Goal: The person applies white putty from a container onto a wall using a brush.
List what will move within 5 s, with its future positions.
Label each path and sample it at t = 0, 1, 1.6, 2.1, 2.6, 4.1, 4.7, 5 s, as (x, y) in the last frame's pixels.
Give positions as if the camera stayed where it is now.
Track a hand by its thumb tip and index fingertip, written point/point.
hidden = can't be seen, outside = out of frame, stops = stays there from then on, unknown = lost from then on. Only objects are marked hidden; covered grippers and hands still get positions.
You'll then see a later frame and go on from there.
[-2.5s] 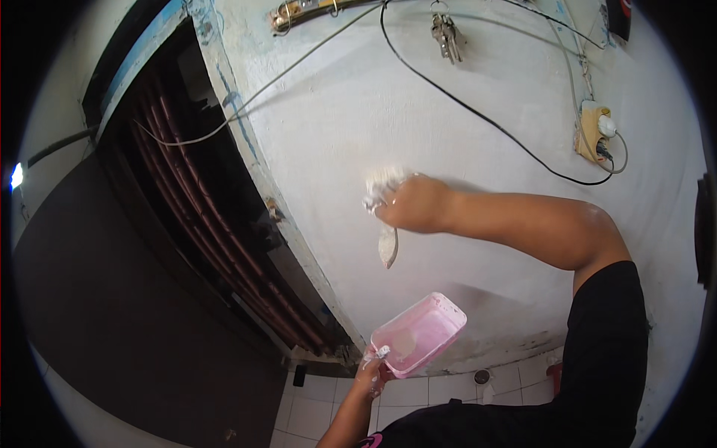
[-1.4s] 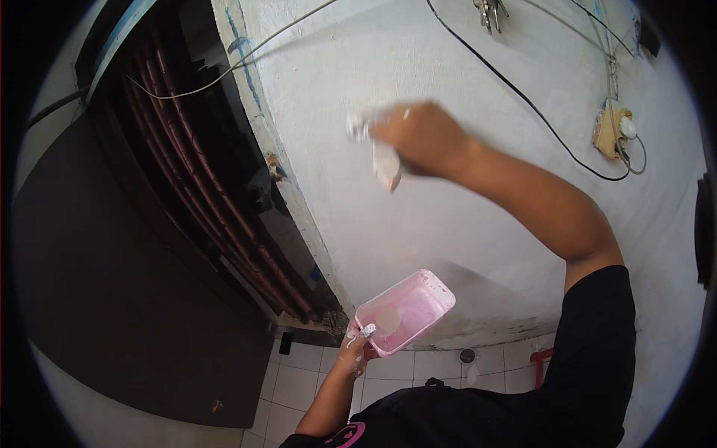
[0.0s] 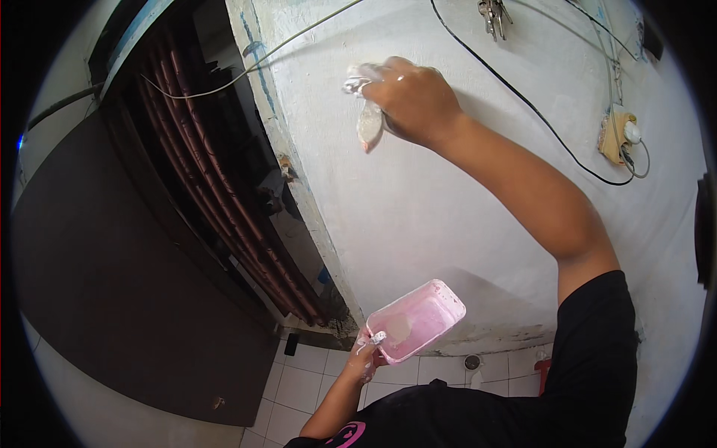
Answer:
pink plastic container: (416, 321) (413, 325) (438, 306) (490, 325) (494, 344) (471, 352) (500, 330) (509, 304)
putty-covered paintbrush: (367, 103) (371, 216) (489, 255) (541, 316) (532, 331) (482, 332) (541, 292) (575, 264)
left hand: (384, 333)/(382, 320) (383, 343)/(378, 326) (405, 322)/(403, 301) (463, 337)/(468, 315) (463, 350)/(471, 326) (452, 346)/(454, 330) (473, 330)/(474, 310) (480, 307)/(480, 292)
right hand: (376, 123)/(369, 121) (380, 221)/(370, 215) (467, 264)/(464, 251) (526, 326)/(533, 318) (524, 341)/(531, 336) (489, 336)/(485, 330) (555, 290)/(546, 277) (588, 268)/(578, 249)

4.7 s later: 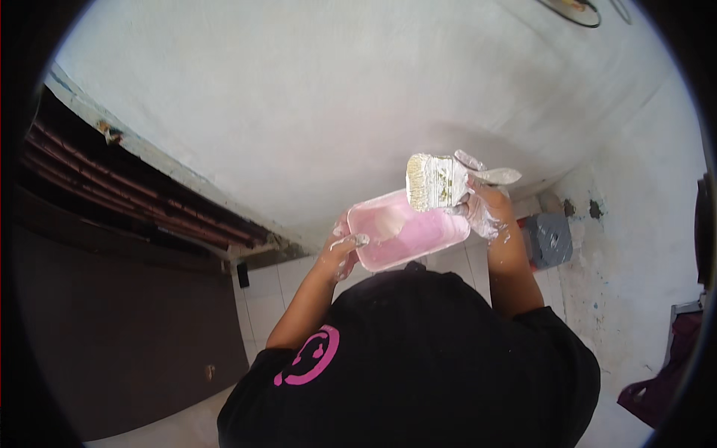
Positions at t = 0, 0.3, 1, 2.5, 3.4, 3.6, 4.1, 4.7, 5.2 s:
pink plastic container: (406, 232) (411, 198) (401, 197) (401, 223) (371, 231) (357, 239) (359, 237) (356, 240) (350, 242)
putty-covered paintbrush: (450, 180) (496, 141) (496, 85) (454, 80) (414, 120) (425, 92) (390, 91) (346, 50) (354, 145)
left hand: (366, 240)/(369, 210) (365, 211)/(368, 187) (351, 217)/(360, 197) (357, 241)/(357, 216) (337, 258)/(334, 234) (321, 264)/(318, 239) (318, 260)/(316, 233) (319, 260)/(318, 238) (312, 264)/(309, 239)
right hand: (470, 177)/(455, 158) (519, 148)/(500, 120) (496, 97)/(489, 78) (465, 79)/(461, 76) (426, 128)/(420, 125) (433, 101)/(424, 94) (389, 112)/(387, 92) (361, 67)/(349, 58) (360, 153)/(347, 150)

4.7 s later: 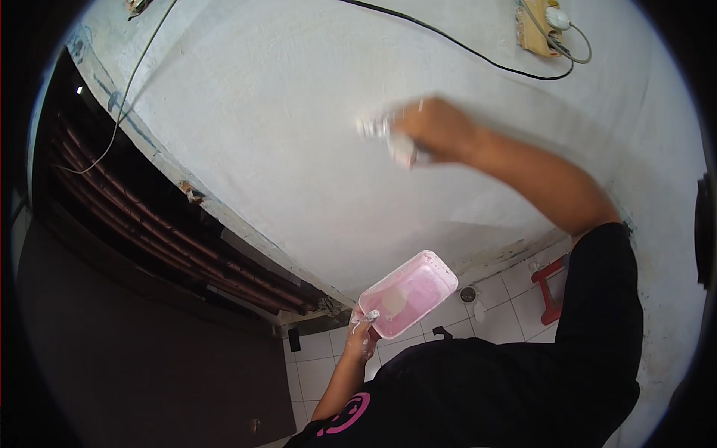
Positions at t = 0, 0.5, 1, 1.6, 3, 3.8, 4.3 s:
pink plastic container: (408, 295) (402, 296) (402, 301) (412, 293) (413, 308) (436, 266) (389, 269)
putty-covered paintbrush: (389, 137) (402, 213) (410, 281) (419, 264) (404, 289) (502, 211) (442, 171)
left hand: (376, 314)/(373, 296) (370, 317)/(366, 297) (374, 314)/(373, 291) (381, 314)/(383, 288) (391, 309)/(388, 284) (400, 283)/(400, 265) (347, 289)/(350, 271)
right hand: (402, 149)/(392, 143) (407, 220)/(397, 217) (410, 298)/(413, 284) (420, 277)/(424, 269) (410, 300)/(409, 288) (522, 207)/(500, 195) (444, 186)/(442, 165)

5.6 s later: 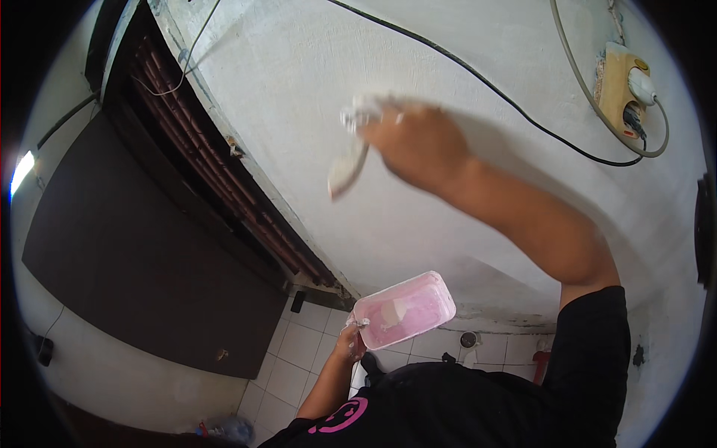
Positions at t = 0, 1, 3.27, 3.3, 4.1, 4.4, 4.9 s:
pink plastic container: (404, 310) (409, 319) (382, 298) (383, 297) (391, 300) (393, 303) (411, 303)
putty-covered paintbrush: (356, 140) (381, 156) (527, 181) (523, 176) (503, 216) (481, 277) (527, 264)
left hand: (362, 322)/(373, 304) (375, 334)/(377, 315) (344, 291)/(359, 280) (346, 290)/(361, 279) (360, 284)/(377, 276) (361, 289)/(376, 281) (376, 292)/(390, 282)
right hand: (382, 141)/(368, 135) (407, 156)/(391, 153) (508, 190)/(527, 190) (507, 182)/(522, 180) (501, 217)/(514, 215) (485, 273)/(491, 272) (527, 264)/(532, 259)

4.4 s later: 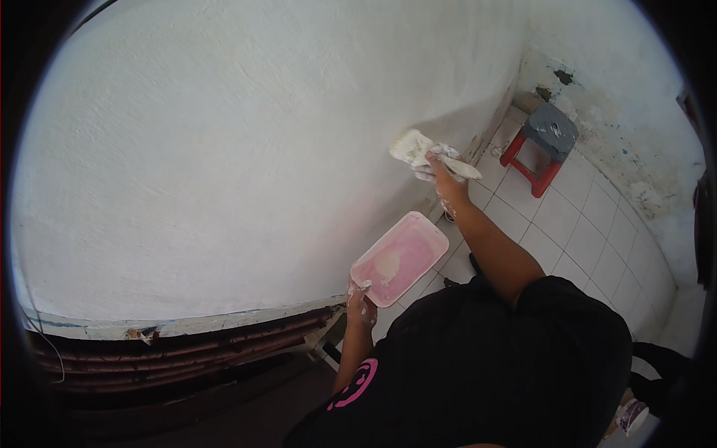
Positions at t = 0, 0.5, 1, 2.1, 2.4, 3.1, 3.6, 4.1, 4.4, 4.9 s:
pink plastic container: (400, 259) (411, 241) (427, 210) (473, 202) (483, 200) (478, 208) (472, 211) (461, 208) stops
putty-covered paintbrush: (430, 156) (444, 108) (443, 62) (528, 120) (533, 138) (499, 189) (491, 190) (481, 189) (473, 190) (470, 198)
left hand: (369, 284)/(367, 264) (382, 270)/(377, 251) (404, 241)/(392, 224) (476, 238)/(458, 222) (495, 233)/(469, 219) (490, 245)/(459, 228) (481, 246)/(458, 230) (473, 242)/(451, 227) (474, 243)/(448, 227) (475, 243)/(443, 229)
right hand: (430, 149)/(430, 145) (445, 108)/(442, 102) (448, 68)/(442, 67) (545, 109)/(525, 106) (538, 124)/(527, 125) (498, 198)/(493, 179) (489, 199)/(484, 183) (482, 198)/(476, 179) (476, 198)/(468, 180) (470, 204)/(467, 192)

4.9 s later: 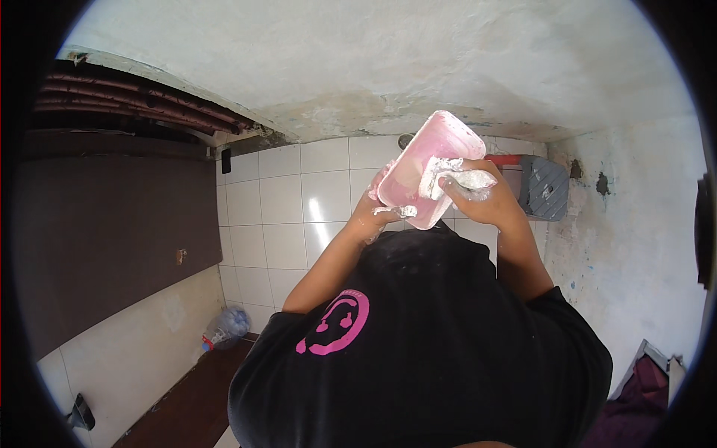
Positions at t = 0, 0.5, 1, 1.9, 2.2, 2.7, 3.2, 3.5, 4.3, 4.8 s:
pink plastic container: (428, 168) (423, 165) (418, 156) (412, 146) (398, 144) (387, 110) (379, 110) (375, 108) (374, 106) (371, 101)
putty-covered paintbrush: (451, 179) (438, 174) (426, 172) (411, 165) (492, 168) (526, 110) (531, 71) (555, 71) (558, 32) (549, 20)
left hand: (412, 213)/(400, 166) (404, 211)/(394, 165) (396, 207)/(385, 159) (377, 196)/(378, 147) (372, 192)/(372, 138) (351, 145)/(360, 115) (336, 141)/(347, 110) (331, 136)/(344, 107) (327, 134)/(340, 109) (327, 132)/(338, 104)
right hand: (445, 183)/(454, 171) (432, 178)/(436, 168) (417, 175)/(419, 169) (400, 168)/(407, 163) (508, 179)/(496, 160) (551, 134)/(541, 101) (527, 80)/(532, 76) (552, 71)/(554, 69) (553, 38)/(564, 36) (556, 10)/(556, 9)

